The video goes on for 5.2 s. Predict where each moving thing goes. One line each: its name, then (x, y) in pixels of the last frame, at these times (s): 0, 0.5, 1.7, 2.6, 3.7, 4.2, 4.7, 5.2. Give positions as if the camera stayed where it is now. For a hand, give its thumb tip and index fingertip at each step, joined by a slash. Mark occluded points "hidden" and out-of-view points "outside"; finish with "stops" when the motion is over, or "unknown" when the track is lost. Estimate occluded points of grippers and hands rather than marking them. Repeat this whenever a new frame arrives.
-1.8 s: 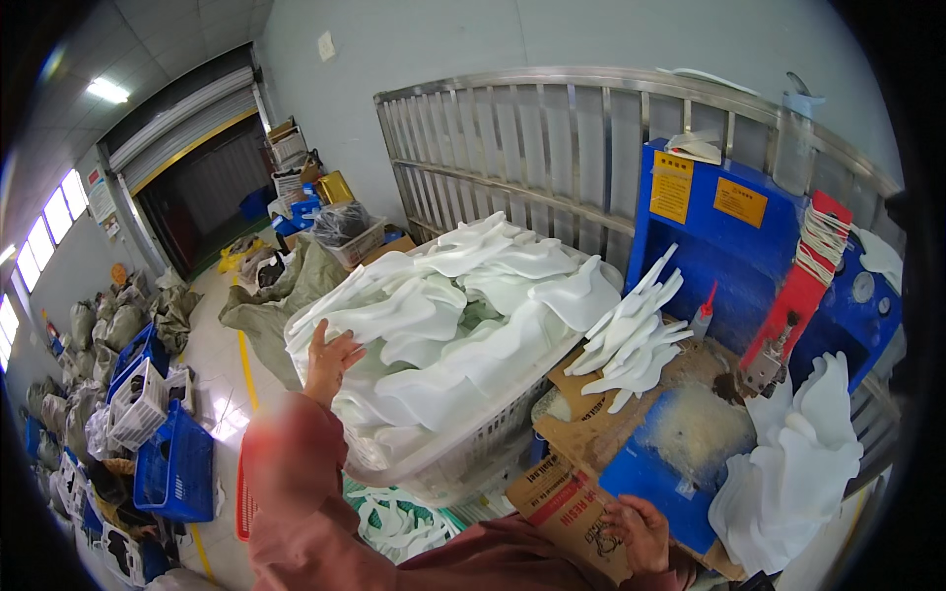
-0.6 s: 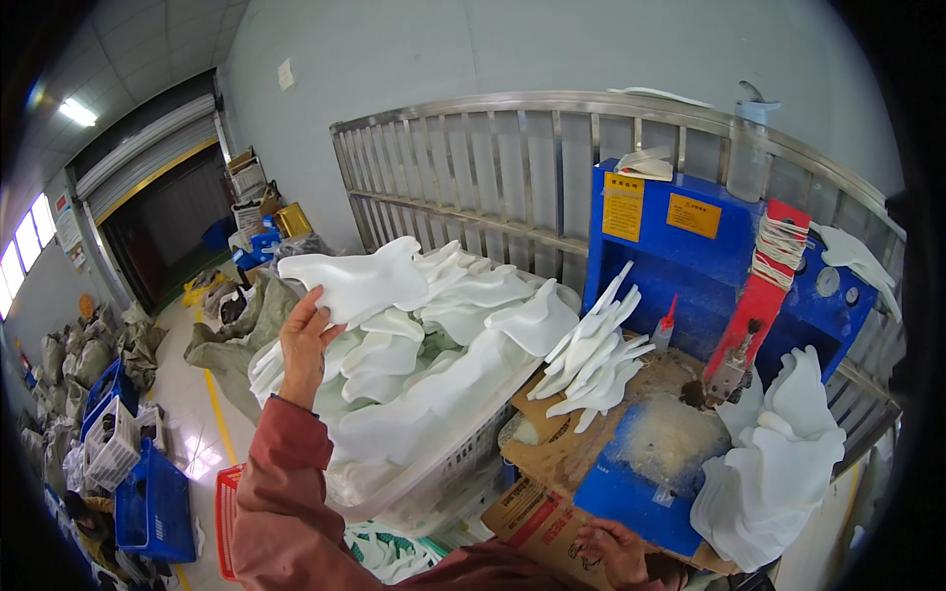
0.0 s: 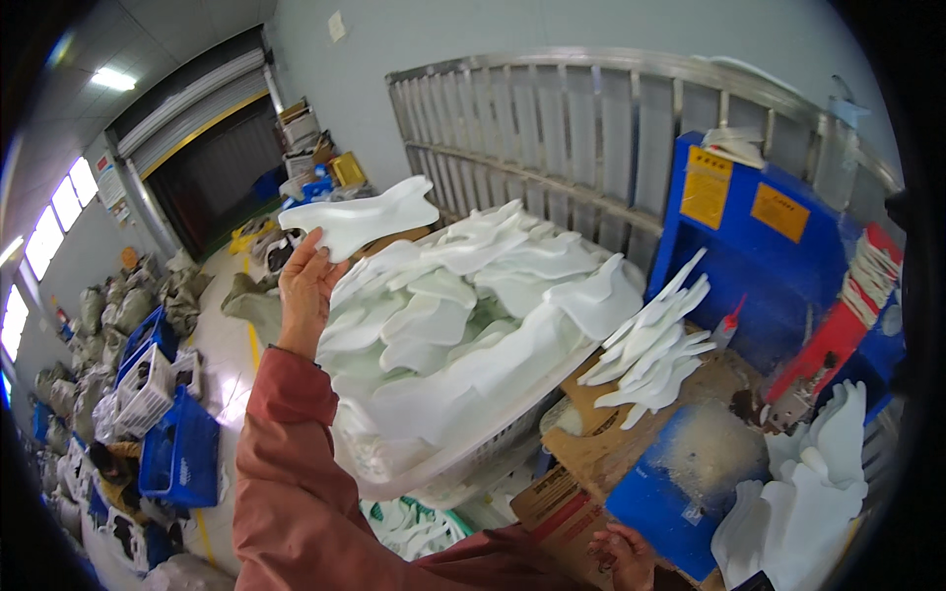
white foam piece with padded edge: (359, 219) (378, 284) hidden hidden hidden hidden hidden hidden
wide white foam panel: (807, 517) (807, 517) (820, 513) (648, 498) (672, 452) (694, 454) (717, 462) (730, 459)
left hand: (321, 251)/(322, 229) (335, 328)/(334, 303) (655, 535)/(680, 517) (618, 489)/(630, 466) (642, 429)/(651, 406) (667, 429)/(678, 410) (691, 437)/(702, 418) (707, 426)/(717, 413)
right hand: (607, 542)/(606, 526) (598, 543)/(592, 535) (786, 544)/(803, 518) (703, 510)/(710, 492) (730, 463)/(723, 450) (748, 469)/(744, 456) (769, 475)/(768, 462) (784, 469)/(784, 460)

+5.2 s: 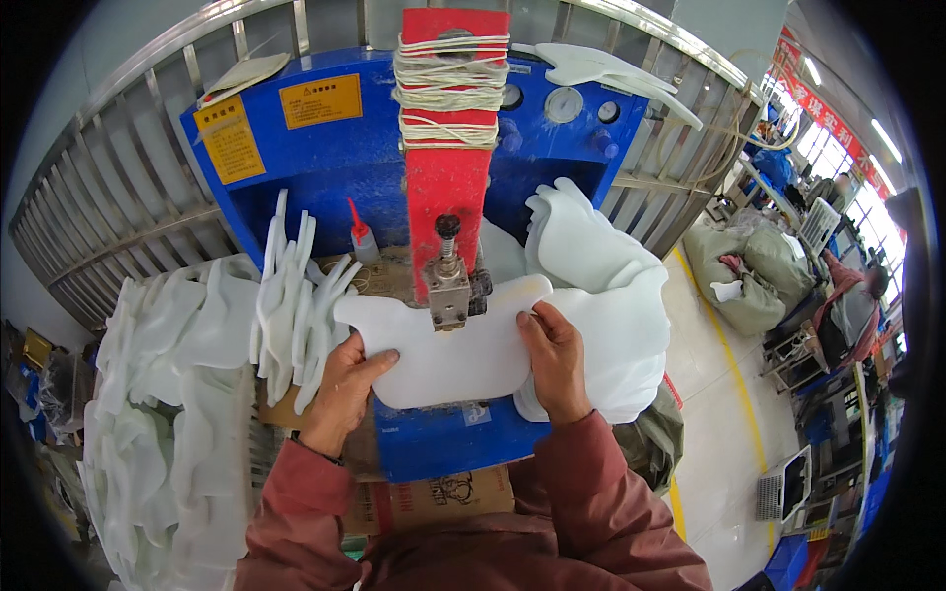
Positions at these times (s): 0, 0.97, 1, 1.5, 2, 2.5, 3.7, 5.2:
wide white foam panel: (448, 359) (466, 371) (467, 373) (486, 380) (507, 387) (526, 390) (440, 469) (429, 457)
left hand: (392, 354)/(395, 331) (405, 376)/(407, 344) (406, 377)/(408, 344) (427, 383)/(428, 349) (446, 391)/(447, 356) (469, 390)/(468, 357) (325, 428)/(310, 402) (354, 506)/(358, 484)
right hand: (520, 319)/(514, 307) (540, 338)/(532, 322) (542, 338)/(534, 323) (564, 347)/(555, 335) (583, 351)/(573, 341) (603, 357)/(594, 347) (497, 443)/(500, 436) (436, 519)/(416, 484)

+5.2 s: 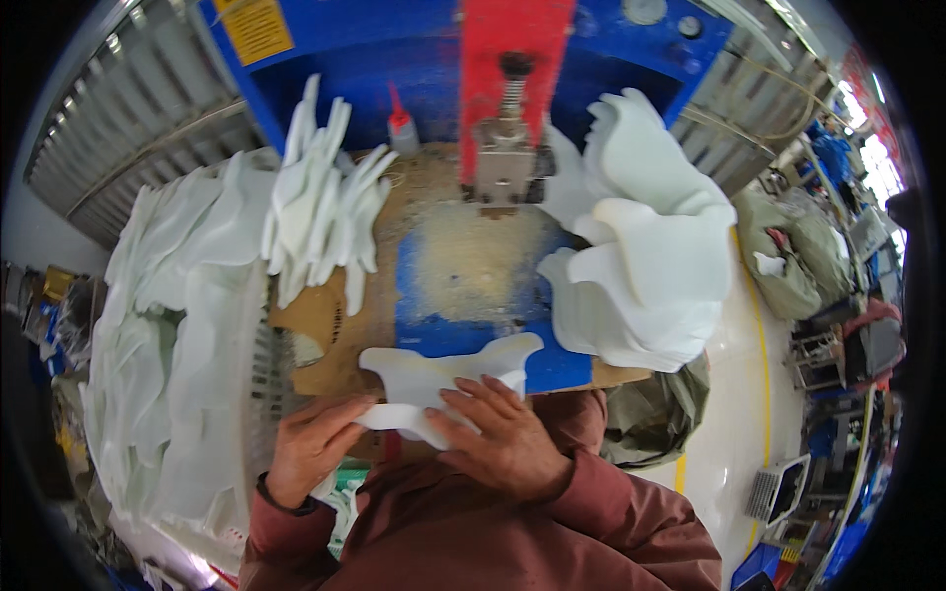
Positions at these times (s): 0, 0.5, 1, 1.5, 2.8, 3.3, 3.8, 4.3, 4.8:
wide white foam panel: (451, 378) (447, 376) (435, 389) (437, 391) (445, 396) (457, 395) (461, 395) (457, 396) (449, 391)
narrow curved white foam strip: (436, 426) (440, 427) (447, 389) (445, 378) (448, 378) (455, 381) (456, 379) (455, 380) (450, 374)
left hand: (358, 429)/(366, 404) (369, 418)/(375, 391) (360, 389)/(357, 366) (364, 369)/(358, 360) (368, 361)/(360, 354) (409, 370)/(404, 361) (421, 383)/(408, 368) (422, 383)/(408, 368) (483, 386)/(488, 361)
right hand: (449, 453)/(432, 410) (452, 460)/(431, 410) (460, 427)/(430, 384) (448, 407)/(424, 367) (439, 391)/(427, 365) (499, 384)/(493, 360) (512, 358)/(512, 345) (509, 355)/(504, 343) (514, 354)/(515, 337)

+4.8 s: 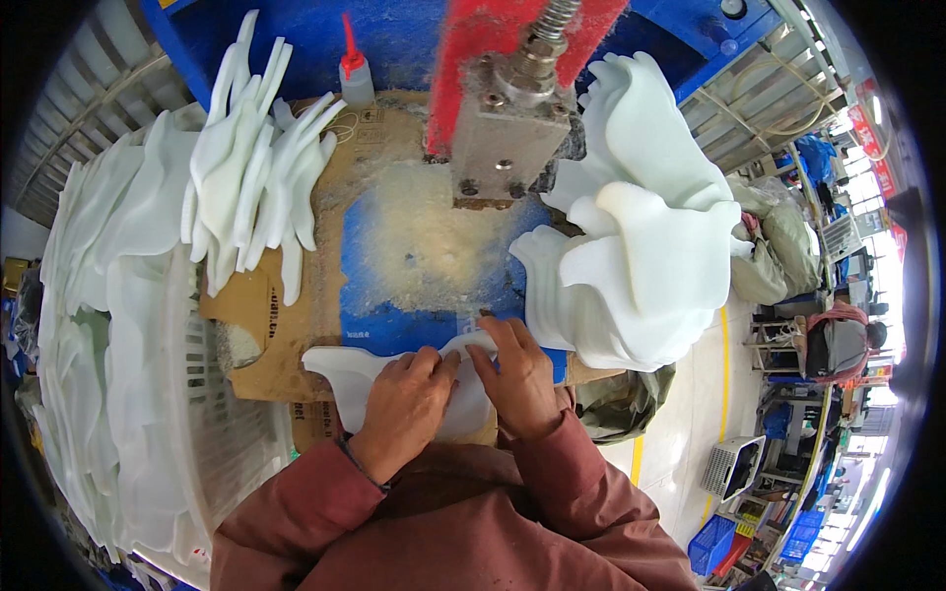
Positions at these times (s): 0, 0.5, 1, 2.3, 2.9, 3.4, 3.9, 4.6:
wide white foam panel: (406, 394) (413, 391) (410, 389) (417, 410) (126, 300) (160, 197) (145, 185) (110, 204)
narrow curved white foam strip: (406, 372) (413, 370) (410, 369) (419, 365) (128, 244) hidden hidden hidden
wide white foam panel: (671, 256) (671, 256) (671, 256) (671, 256) (671, 256) (671, 256) (664, 243) (751, 251)
left hand: (445, 385)/(450, 357) (450, 383)/(453, 355) (449, 387)/(452, 357) (416, 354)/(406, 309) (128, 298)/(122, 245) (125, 197)/(117, 172) (94, 191)/(90, 166) (480, 430)/(501, 322)
right hand: (480, 349)/(482, 330) (501, 351)/(507, 341) (505, 338)/(507, 333) (467, 380)/(463, 350) (480, 381)/(480, 321) (517, 424)/(516, 397) (616, 306)/(651, 251) (742, 329)/(771, 298)

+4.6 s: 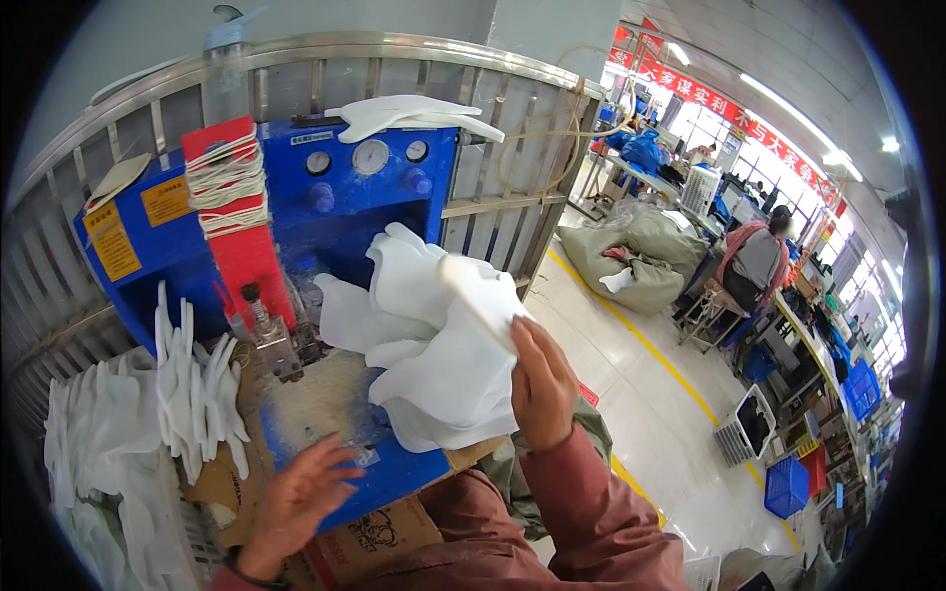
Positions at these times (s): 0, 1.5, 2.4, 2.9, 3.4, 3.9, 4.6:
wide white foam panel: (485, 310) (262, 470) (278, 456) (301, 435) (320, 420) (320, 407) (333, 417)
left hand: (346, 490)/(336, 432) (231, 489)/(222, 464) (239, 472)/(235, 449) (260, 450)/(259, 427) (279, 433)/(279, 415) (275, 419)/(275, 398) (284, 431)/(282, 407)
right hand: (515, 359)/(508, 328) (308, 416)/(301, 408) (328, 410)/(321, 399) (354, 394)/(350, 375) (374, 382)/(379, 360) (376, 369)/(381, 349) (390, 382)/(391, 362)

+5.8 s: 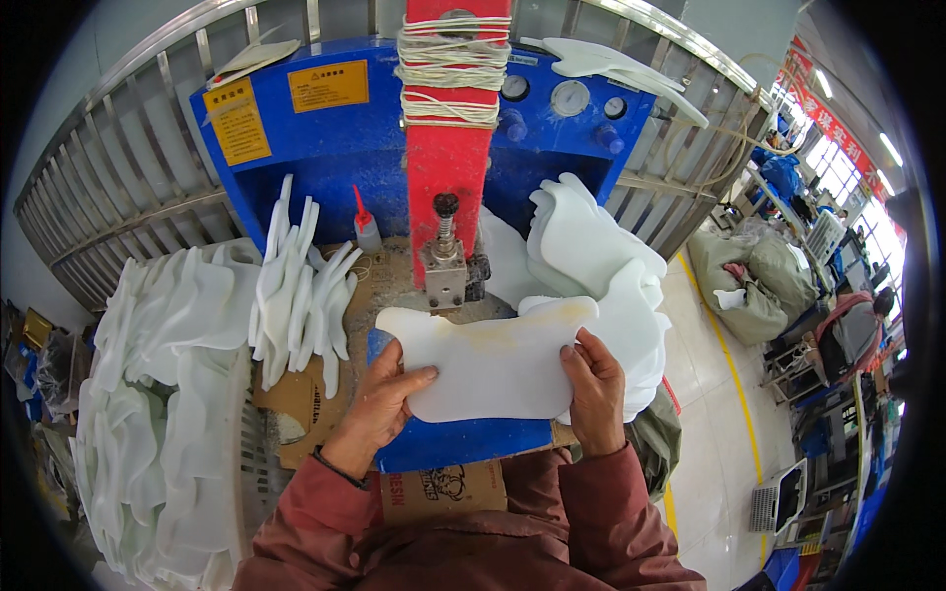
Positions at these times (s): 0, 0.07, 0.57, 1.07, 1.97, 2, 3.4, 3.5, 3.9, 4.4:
wide white foam panel: (489, 368) (491, 369) (516, 378) (538, 381) (428, 445) (428, 444) (419, 452) (409, 458) (420, 441) (420, 441)
narrow curved white foam strip: hidden hidden hidden hidden hidden hidden (318, 357) (382, 430) (410, 491) (408, 476)
left hand: (433, 369)/(433, 337) (436, 372)/(436, 338) (459, 381)/(459, 348) (482, 386)/(483, 349) (319, 436)/(304, 407) (298, 427)/(279, 398) (234, 385)/(244, 366) (293, 435)/(307, 419) (340, 462)/(352, 448) (345, 452)/(350, 436)
right hand: (566, 351)/(567, 330) (568, 352)/(569, 331) (592, 363)/(594, 341) (610, 374)/(611, 350) (488, 433)/(484, 417) (481, 431)/(479, 417) (459, 473)/(455, 446) (430, 485)/(411, 455) (428, 519)/(401, 474) (427, 505)/(402, 469)

